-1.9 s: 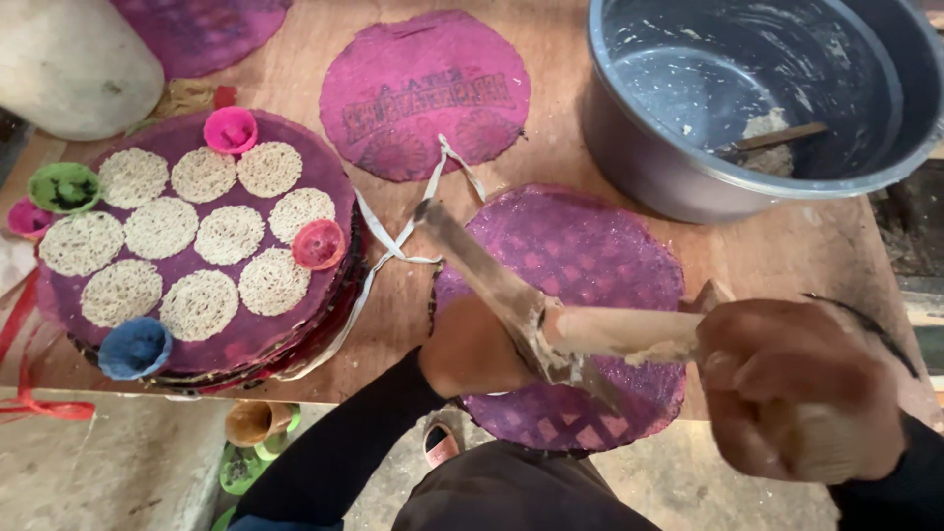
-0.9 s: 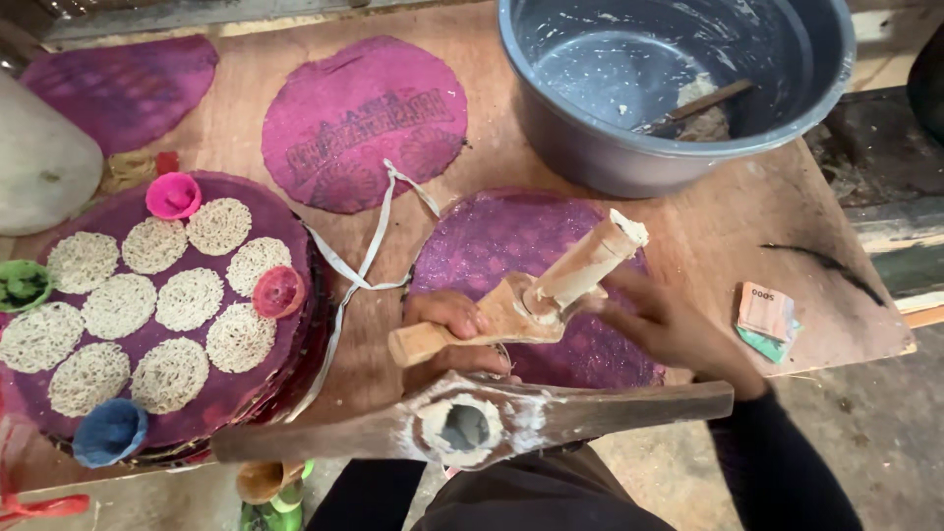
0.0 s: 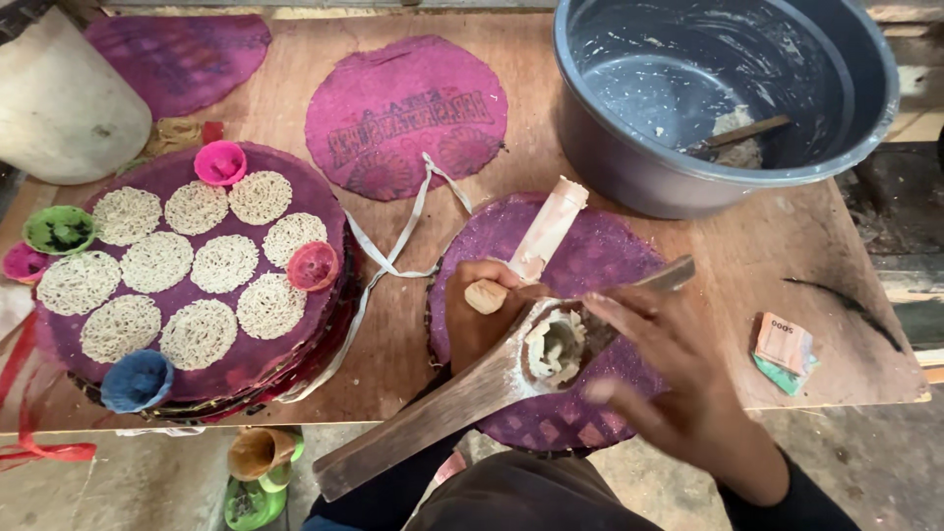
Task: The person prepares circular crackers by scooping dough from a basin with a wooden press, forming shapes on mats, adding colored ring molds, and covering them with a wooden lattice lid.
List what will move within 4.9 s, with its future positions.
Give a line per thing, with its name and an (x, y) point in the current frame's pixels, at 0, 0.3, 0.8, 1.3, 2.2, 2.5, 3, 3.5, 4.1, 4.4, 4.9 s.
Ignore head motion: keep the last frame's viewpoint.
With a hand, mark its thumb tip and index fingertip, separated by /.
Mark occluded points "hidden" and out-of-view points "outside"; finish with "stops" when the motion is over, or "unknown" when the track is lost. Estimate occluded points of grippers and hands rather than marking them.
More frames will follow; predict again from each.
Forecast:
dark wooden press barrel with handles: (549, 348) (550, 346) (532, 360) (552, 323) (624, 154) (672, 150) (706, 145) (697, 155) (589, 155) (611, 151) (626, 135)
light wooden press plunger: (522, 268) (517, 269) (511, 270) (519, 221) (558, 70) (582, 62) (615, 77) (609, 87) (507, 111) (541, 97) (519, 103)
blue-gray plastic basin: (723, 91) (723, 91) (723, 91) (757, 57) (813, 60) stops
thin wooden spatula: (742, 133) (742, 133) (742, 133) (742, 133) (671, 185) (774, 157) (785, 219) (690, 215) (764, 175) (749, 161) (624, 137)
left hand: (559, 310)/(546, 295) (554, 304)/(543, 294) (553, 326)/(541, 304) (525, 291)/(505, 273) (590, 119)/(566, 121) (626, 114)/(615, 107) (661, 108)/(652, 102) (663, 111)/(630, 122) (544, 127)/(528, 125) (580, 104)/(551, 116) (591, 120)/(589, 96)
right hand: (584, 363)/(586, 315) (573, 372)/(575, 343) (575, 374)/(553, 348) (795, 198)/(803, 152) (763, 170)/(743, 172) (880, 134)/(870, 136) (837, 194)/(851, 211) (743, 193)/(750, 206) (844, 155)/(823, 159) (831, 118)/(800, 159) (736, 98)/(732, 98)

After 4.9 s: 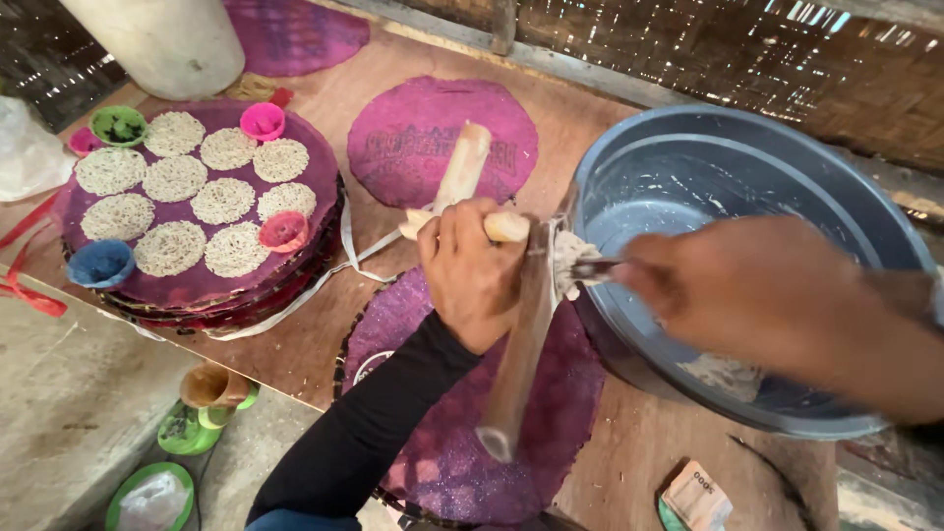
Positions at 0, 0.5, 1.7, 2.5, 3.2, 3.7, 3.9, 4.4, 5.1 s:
dark wooden press barrel with handles: (543, 273) (524, 268) (522, 241) (373, 307) (307, 385) (347, 392) (397, 363) (411, 373) (362, 366)
light wooden press plunger: (454, 204) (469, 200) (460, 196) (558, 398) (463, 405) (420, 396) (535, 371) (461, 369) (403, 368)
thin wooden spatula: (597, 270) (654, 275) (595, 314) (790, 356) (790, 356) (790, 356) hidden hidden hidden
left hand: (519, 246)/(519, 224) (501, 227)/(480, 212) (500, 201)/(468, 206) (401, 302)/(417, 253) (328, 401)/(318, 361) (363, 435)/(382, 404) (384, 358)/(419, 318) (302, 228)/(340, 230) (292, 253)/(311, 262)
right hand: (667, 285)/(675, 283) (765, 338)/(761, 320) (639, 371)/(624, 377) (680, 371)/(644, 346) (415, 456)/(482, 357) (385, 498)/(457, 375) (513, 432)/(521, 425) (544, 418)/(533, 442) (459, 400)/(467, 454)

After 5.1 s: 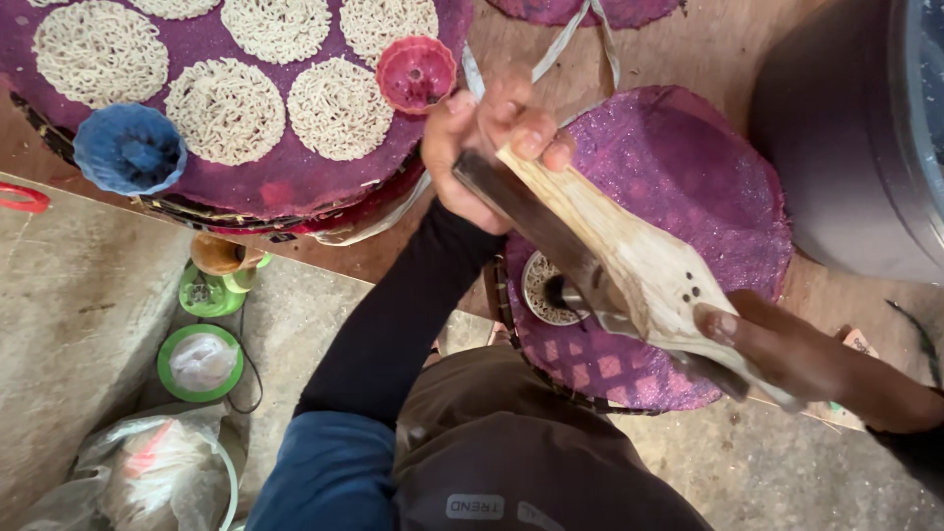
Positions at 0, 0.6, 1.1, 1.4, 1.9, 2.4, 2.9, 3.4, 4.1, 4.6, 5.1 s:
dark wooden press barrel with handles: (580, 273) (650, 273) (587, 226) (590, 231) (590, 230) (577, 224) (566, 225) (605, 281) (670, 322) (646, 330) (616, 288)
light wooden press plunger: (656, 280) (749, 294) (693, 234) (695, 239) (688, 237) (673, 219) (655, 213) (697, 313) (746, 338) (716, 345) (708, 323)
white ring mold: (555, 288) (555, 288) (555, 288) (555, 288) (569, 305) (569, 307) (607, 308) (655, 350) stops
left hand: (466, 98)/(502, 115) (522, 181)/(653, 91) (659, 287)/(668, 206) (649, 287)/(650, 191) (645, 289)/(645, 196) (636, 283)/(633, 192) (628, 279)/(620, 183) (659, 336)/(687, 235) (572, 149)/(632, 212) (551, 182)/(577, 223) (565, 169)/(572, 211)
right hand: (715, 313)/(680, 357) (802, 359)/(730, 331) (645, 308)/(662, 247) (597, 308)/(592, 282) (580, 324)/(595, 258) (563, 333)/(581, 252) (596, 335)/(621, 274) (715, 378)/(716, 312) (790, 368)/(736, 408) (753, 359)/(735, 417) (740, 350)/(762, 390)

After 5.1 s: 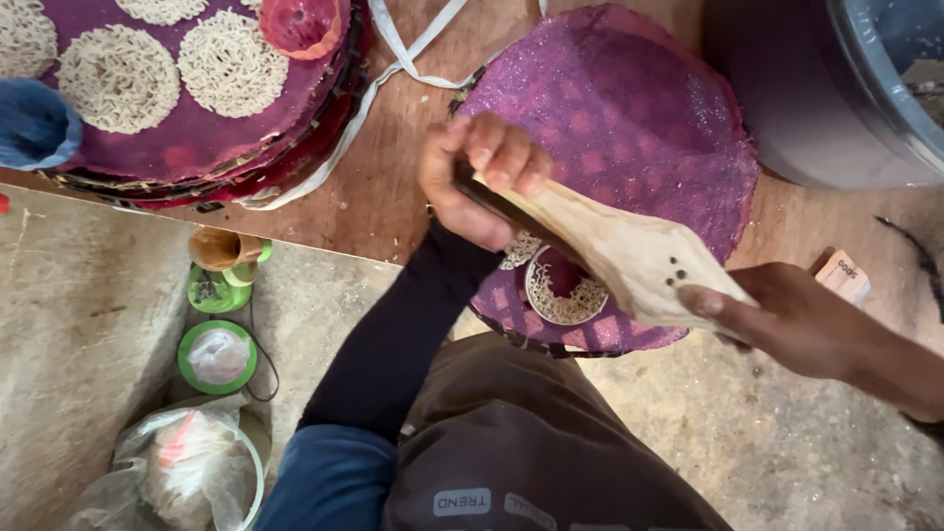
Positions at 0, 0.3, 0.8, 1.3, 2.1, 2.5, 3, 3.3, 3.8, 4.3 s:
dark wooden press barrel with handles: (546, 240) (542, 257) (546, 237) (619, 239) (527, 182) (523, 178) (517, 169) (518, 167) (517, 147) (497, 142)
light wooden press plunger: (642, 265) (622, 269) (636, 261) (691, 250) (642, 229) (639, 221) (631, 211) (631, 205) (625, 182) (609, 180)
white ring mold: (566, 285) (566, 285) (566, 285) (577, 294) (592, 307) (593, 305) (591, 302) (591, 302) (592, 301) (662, 302)
left hand: (456, 116)/(470, 161) (433, 110)/(454, 155) (455, 107)/(470, 160) (640, 314)/(659, 236) (640, 277)/(642, 205) (639, 272)/(644, 203) (638, 269)/(647, 205) (644, 265)/(649, 201) (644, 252)/(649, 194) (627, 252)/(630, 191)
right hand: (692, 293)/(726, 334) (668, 297)/(710, 349) (676, 292)/(723, 339) (764, 295)/(703, 320) (591, 319)/(605, 248) (583, 328)/(603, 251) (586, 332)/(605, 251) (588, 336)/(612, 254) (588, 344)/(622, 255) (642, 330)/(681, 268)

